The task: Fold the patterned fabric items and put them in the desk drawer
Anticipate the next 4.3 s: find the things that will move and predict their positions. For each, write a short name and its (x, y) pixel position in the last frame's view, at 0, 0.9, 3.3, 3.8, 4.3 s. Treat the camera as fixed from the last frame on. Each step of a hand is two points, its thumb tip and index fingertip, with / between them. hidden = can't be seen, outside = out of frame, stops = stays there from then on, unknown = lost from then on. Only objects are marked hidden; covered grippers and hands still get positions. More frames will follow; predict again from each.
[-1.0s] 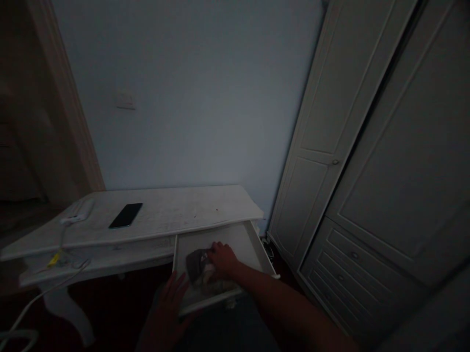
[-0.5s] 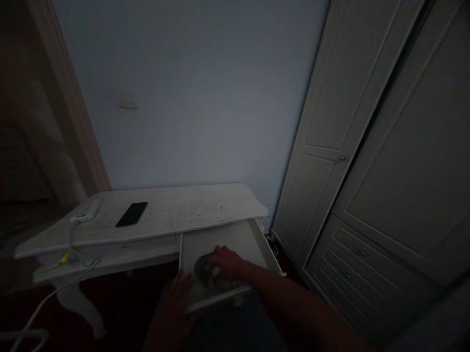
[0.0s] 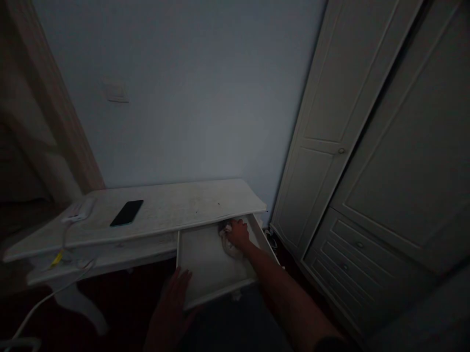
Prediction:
gray and beige patterned cloth: (230, 240) (250, 277) (219, 299) (262, 255) (266, 248)
left hand: (195, 300)/(191, 274) (192, 299)/(184, 270) (180, 304)/(175, 282) (184, 308)/(197, 281) (202, 302)/(209, 292)
right hand: (227, 233)/(230, 222) (247, 280)/(237, 272) (227, 307)/(220, 286) (269, 254)/(262, 237) (261, 242)/(266, 232)

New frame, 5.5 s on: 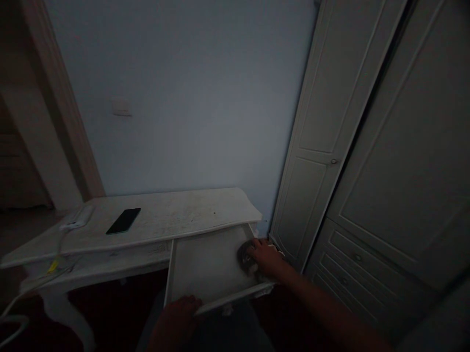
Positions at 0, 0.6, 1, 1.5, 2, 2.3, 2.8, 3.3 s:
gray and beige patterned cloth: (251, 259) (220, 264) (229, 258) (210, 268) (215, 281) (201, 258) (216, 280) (202, 269)
left hand: (194, 321)/(202, 308) (194, 321)/(203, 309) (196, 321)/(204, 309) (204, 309)/(205, 283) (225, 299)/(225, 267) (206, 265)/(203, 247) (224, 291)/(226, 276) (194, 280)/(195, 259)
right hand: (254, 268)/(244, 253) (224, 286)/(220, 249) (235, 270)/(228, 249) (210, 282)/(209, 260) (230, 303)/(224, 284) (226, 318)/(224, 304) (231, 309)/(223, 300) (229, 310)/(223, 302)

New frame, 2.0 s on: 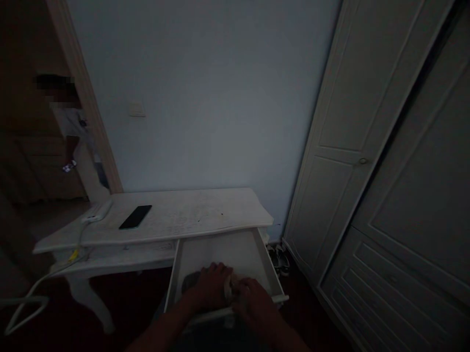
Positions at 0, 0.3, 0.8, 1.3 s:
gray and beige patterned cloth: (220, 284) (208, 258) (222, 283) (208, 270)
left hand: (231, 305)/(232, 270) (212, 266)/(211, 247) (230, 295)/(232, 279) (200, 281)/(202, 259)
right hand: (235, 310)/(230, 288) (230, 325)/(229, 309) (235, 316)/(228, 305) (234, 317)/(228, 307)

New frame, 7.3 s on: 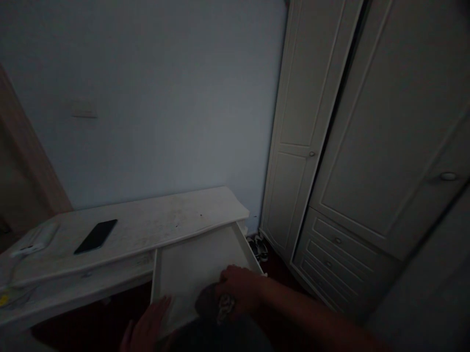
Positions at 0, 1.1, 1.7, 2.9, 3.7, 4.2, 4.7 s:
gray and beige patterned cloth: (219, 305) (247, 233) (253, 247) (241, 238) (237, 270) (159, 309) (140, 301)
left hand: (166, 330)/(171, 300) (186, 321)/(186, 312) (185, 324)/(188, 314) (180, 328)/(185, 314) (166, 329)/(164, 307) (158, 334)/(152, 328) (154, 340)/(151, 332)
right hand: (229, 325)/(214, 303) (233, 238)/(230, 236) (239, 260)/(237, 259) (221, 243)/(221, 235) (238, 287)/(228, 263) (163, 312)/(163, 295) (130, 314)/(132, 288)

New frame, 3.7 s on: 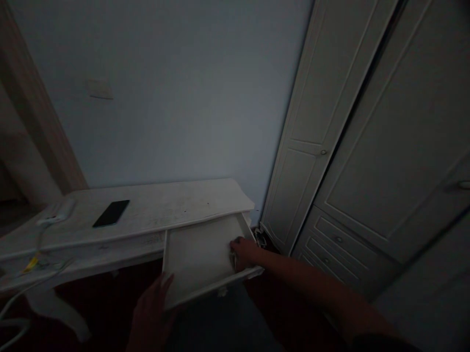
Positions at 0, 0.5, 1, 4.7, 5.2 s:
gray and beige patterned cloth: (239, 259) (168, 286) (151, 277) (169, 277) (156, 280)
left hand: (173, 304)/(172, 284) (166, 307)/(160, 301) (163, 311)/(159, 304) unknown
right hand: (240, 274)/(231, 251) (171, 288)/(171, 274) (143, 287)/(144, 264) (138, 311)/(142, 291) (147, 303)/(149, 281)

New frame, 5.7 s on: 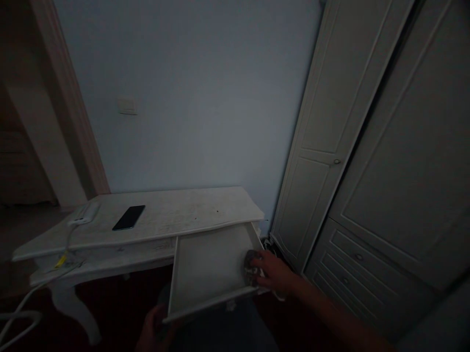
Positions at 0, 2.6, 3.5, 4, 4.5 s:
gray and beige patterned cloth: (256, 270) (227, 285) (201, 265) (219, 250) (235, 237)
left hand: (175, 314)/(165, 305) (229, 297)/(234, 296) (206, 260)/(197, 243) unknown
right hand: (254, 280)/(247, 269) (270, 268)/(268, 263) (265, 265)/(266, 259) (264, 265)/(264, 262) (260, 269)/(262, 264)

